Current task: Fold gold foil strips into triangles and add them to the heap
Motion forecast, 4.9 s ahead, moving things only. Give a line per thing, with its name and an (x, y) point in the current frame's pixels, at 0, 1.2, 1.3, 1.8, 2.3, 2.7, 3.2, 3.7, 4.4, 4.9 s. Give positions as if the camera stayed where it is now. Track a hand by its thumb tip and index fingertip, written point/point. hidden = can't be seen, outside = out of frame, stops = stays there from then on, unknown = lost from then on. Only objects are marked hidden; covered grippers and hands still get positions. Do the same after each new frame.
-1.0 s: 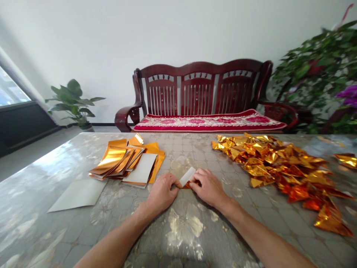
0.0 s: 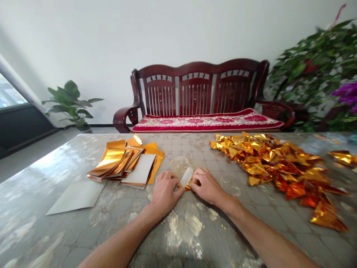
left hand: (184, 187)/(181, 190) (188, 191)/(191, 189) (188, 194)/(189, 193) (188, 193)/(189, 188) (187, 193)/(188, 196) (187, 190)/(188, 190) (190, 193)/(194, 189) (190, 195)/(194, 189) (181, 180)/(184, 184) (180, 182)/(179, 167)
right hand: (191, 183)/(195, 188) (192, 183)/(193, 184) (197, 181)/(193, 183) (199, 178)/(192, 178) (198, 175)/(191, 175) (195, 179)/(194, 179) (195, 178)/(195, 178) (196, 178)/(194, 178) (196, 176)/(191, 172) (195, 177)/(193, 173)

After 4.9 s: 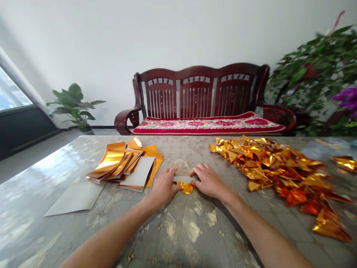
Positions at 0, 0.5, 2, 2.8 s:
left hand: (178, 186)/(178, 170) (178, 189)/(175, 182) (176, 194)/(176, 193) (180, 188)/(175, 185)
right hand: (194, 181)/(192, 177) (194, 181)/(192, 179) (194, 188)/(195, 191) (192, 186)/(194, 184)

